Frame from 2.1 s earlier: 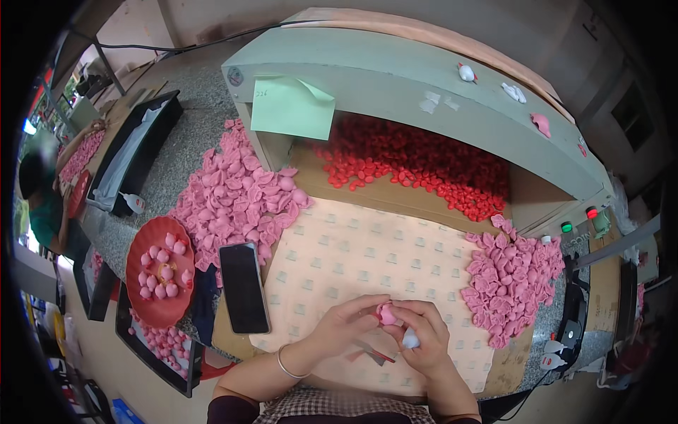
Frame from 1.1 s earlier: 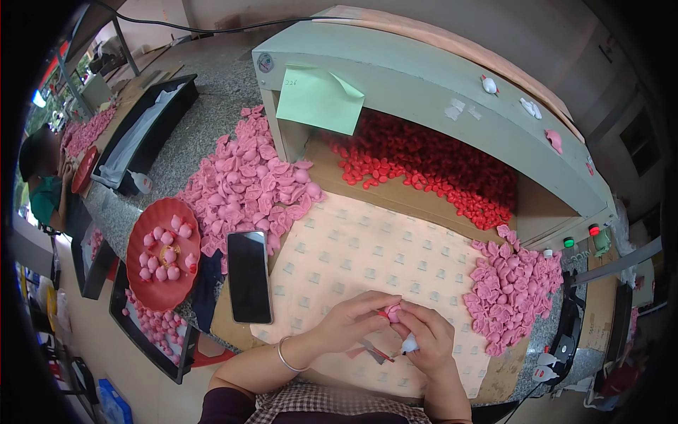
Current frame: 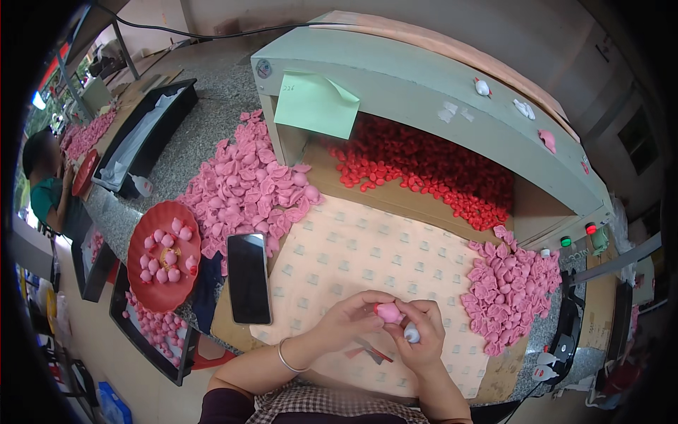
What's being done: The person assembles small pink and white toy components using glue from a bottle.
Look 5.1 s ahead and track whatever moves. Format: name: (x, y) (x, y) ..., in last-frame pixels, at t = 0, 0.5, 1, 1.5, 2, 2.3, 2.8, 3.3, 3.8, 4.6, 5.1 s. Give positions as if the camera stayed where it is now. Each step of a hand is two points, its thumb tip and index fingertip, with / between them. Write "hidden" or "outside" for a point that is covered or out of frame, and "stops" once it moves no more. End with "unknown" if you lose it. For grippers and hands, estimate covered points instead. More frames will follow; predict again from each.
small white glue bottle: (411, 333) (400, 343) (400, 343) (393, 344) (400, 343) (397, 345) (400, 342) (401, 339) (414, 326) (427, 316) (416, 322)
pink toy bird with red feet: (388, 313) (382, 319) (382, 320) (379, 319) (375, 314) (372, 315) (373, 311) (375, 308) (375, 307) (374, 301) (381, 310)
left hand: (381, 321)/(390, 299) (378, 327)/(390, 308) (376, 324)/(386, 307) (370, 321)/(379, 314) (360, 315)/(369, 305) (356, 317)/(366, 307) (369, 322)/(375, 305) (368, 314)/(377, 297) (371, 317)/(377, 300) (366, 307)/(375, 290) (386, 324)/(387, 295)
right hand: (388, 325)/(400, 304) (381, 329)/(395, 311) (378, 328)/(395, 314) (373, 326)/(391, 312) (379, 324)/(392, 318) (378, 325)/(390, 322) (381, 322)/(391, 320) (382, 320)/(390, 317) (389, 320)/(398, 316) (404, 310)/(405, 307) (395, 317)/(397, 308)

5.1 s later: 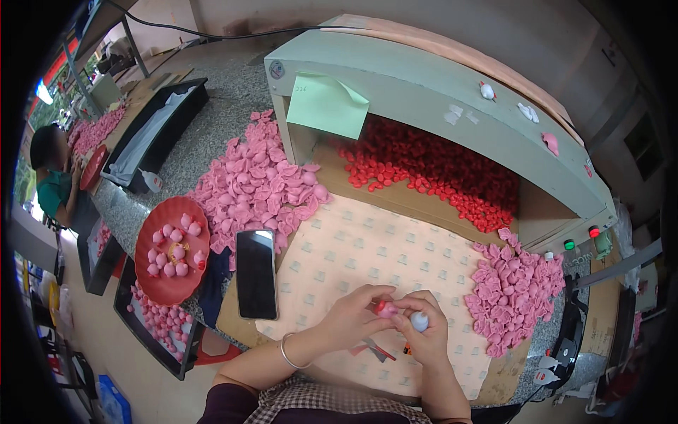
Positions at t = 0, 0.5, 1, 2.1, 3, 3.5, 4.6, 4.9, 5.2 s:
small white glue bottle: (420, 320) (422, 318) (421, 321) (422, 313) (405, 326) (420, 321) (427, 320) (421, 314) (424, 309)
left hand: (390, 322)/(392, 294) (388, 321)/(391, 296) (388, 324)/(391, 300) (387, 323)/(393, 303) (373, 307)/(385, 294) (383, 322)/(391, 301) stops
right hand: (399, 315)/(402, 306) (398, 315)/(402, 311) (398, 317)/(400, 310) (399, 317)/(400, 307) (381, 318)/(392, 300) (393, 319)/(398, 309) (402, 314)/(407, 307) stops

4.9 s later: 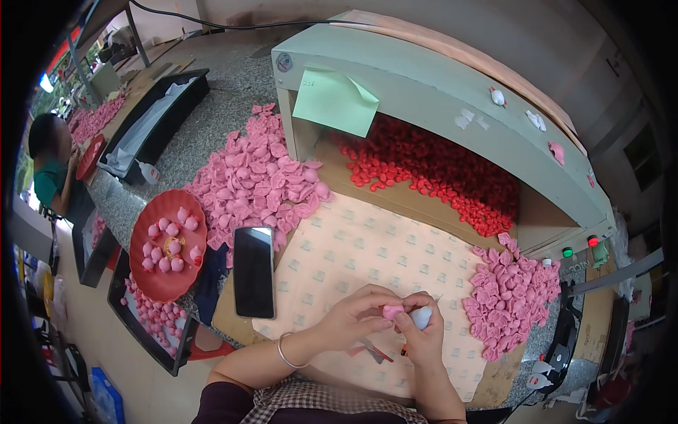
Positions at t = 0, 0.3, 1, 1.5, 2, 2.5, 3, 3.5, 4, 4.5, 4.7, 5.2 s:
small white glue bottle: (421, 317) (424, 312) (415, 327) (420, 321) (422, 321) (417, 323) (418, 325) (446, 317) (448, 187) (466, 186) (463, 243) (439, 326)
pink toy bird with red feet: (392, 312) (390, 308) (386, 300) (380, 298) (218, 220) (172, 214) stops
pink toy shell half: hidden hidden hidden hidden hidden (279, 201) (380, 292) (391, 303) (388, 295) (387, 290) (385, 292) (393, 307)
red toy feet piece: hidden hidden hidden hidden hidden hidden hidden hidden hidden (444, 193) (435, 250) (412, 316)
left hand: (387, 324)/(400, 304) (384, 321)/(397, 300) (379, 308)/(391, 288) (382, 315)/(388, 289) (200, 226)/(213, 218) (298, 217)/(295, 207) (379, 291)/(384, 285) (387, 312)/(395, 293) (387, 307)/(394, 287) (385, 304)/(391, 281) (382, 303)/(389, 281) (388, 319)/(398, 296)
right hand: (396, 315)/(405, 304) (400, 313)/(403, 304) (396, 314)/(403, 307) (401, 310)/(405, 308) (402, 312)/(407, 309) (398, 313)/(403, 310) (397, 318)/(405, 312) (428, 310)/(431, 305) (444, 188)/(452, 182) (450, 191)/(453, 185) (445, 244)/(444, 238) (422, 328)/(421, 323)

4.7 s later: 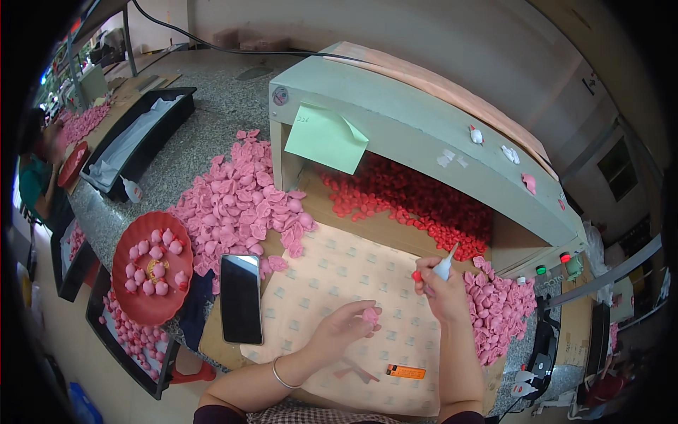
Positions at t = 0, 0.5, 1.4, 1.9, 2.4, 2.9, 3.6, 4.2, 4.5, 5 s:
small white glue bottle: (443, 268) (425, 345) (418, 340) (407, 332) (442, 328) (425, 334) (422, 344) stops
pink toy shell half: (371, 316) (379, 330) (380, 333) (369, 322) (375, 317) (377, 319) stops
red toy feet piece: (416, 276) (399, 337) (390, 333) (378, 322) (371, 327) stops
left hand: (368, 326)/(374, 305) (375, 341)/(383, 319) (379, 344)/(384, 327) (373, 332)/(370, 319) (363, 322)/(376, 304) (356, 316)/(376, 305) (359, 317)/(381, 309) stops
right hand: (426, 269)/(425, 264) (409, 348)/(407, 343) (393, 339)/(399, 325) (384, 326)/(385, 316) (429, 336)/(441, 315) (422, 344)/(430, 329) (418, 350)/(428, 335) (412, 348)/(426, 336) stops

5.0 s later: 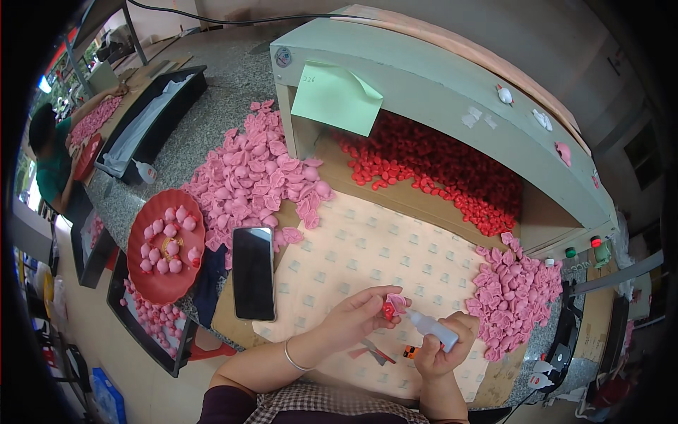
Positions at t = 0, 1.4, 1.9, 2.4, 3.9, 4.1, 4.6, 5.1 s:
pink toy shell half: (396, 302) (394, 302) (393, 299) (390, 295) stops
left hand: (377, 298)/(399, 288) (374, 297)/(396, 288) (373, 298)/(393, 285) (369, 297)/(389, 282) stops

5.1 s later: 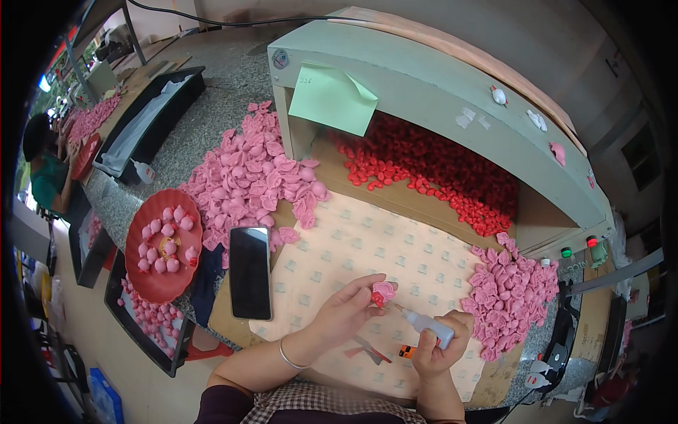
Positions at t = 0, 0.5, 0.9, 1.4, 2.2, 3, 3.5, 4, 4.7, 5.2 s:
small white glue bottle: (431, 328) (435, 327) (436, 325) (457, 316) (453, 312) (457, 331) (420, 337) (420, 335) (407, 345) (399, 349)
pink toy shell half: (383, 289) (383, 290) (385, 292) (385, 291) (382, 293) (390, 299) (395, 315) (397, 318) (388, 325) (384, 323)
red toy feet piece: (377, 299) (377, 299) (380, 302) (380, 301) (374, 302) (383, 309) (386, 317) (385, 319) (375, 317) (374, 315)
pink toy shell half: hidden hidden hidden hidden (431, 309) (436, 317) (399, 313) (399, 316) (390, 323) (386, 321)
left hand: (363, 292)/(381, 277) (363, 292)/(381, 277) (367, 293)/(385, 278) (366, 293)/(385, 279) (359, 291)/(377, 278) (368, 302)/(386, 285) (384, 320)/(398, 301) (384, 330)/(403, 307) (380, 327)/(392, 313) (380, 330)/(393, 314)
right hand: (426, 329)/(440, 319) (431, 327)/(445, 317) (434, 327)/(442, 320) (462, 317)/(467, 308) (437, 314)/(440, 307) (431, 327)/(439, 315) (391, 324)/(407, 311) (390, 326)/(407, 313) (382, 332)/(400, 316) (383, 332)/(398, 318)

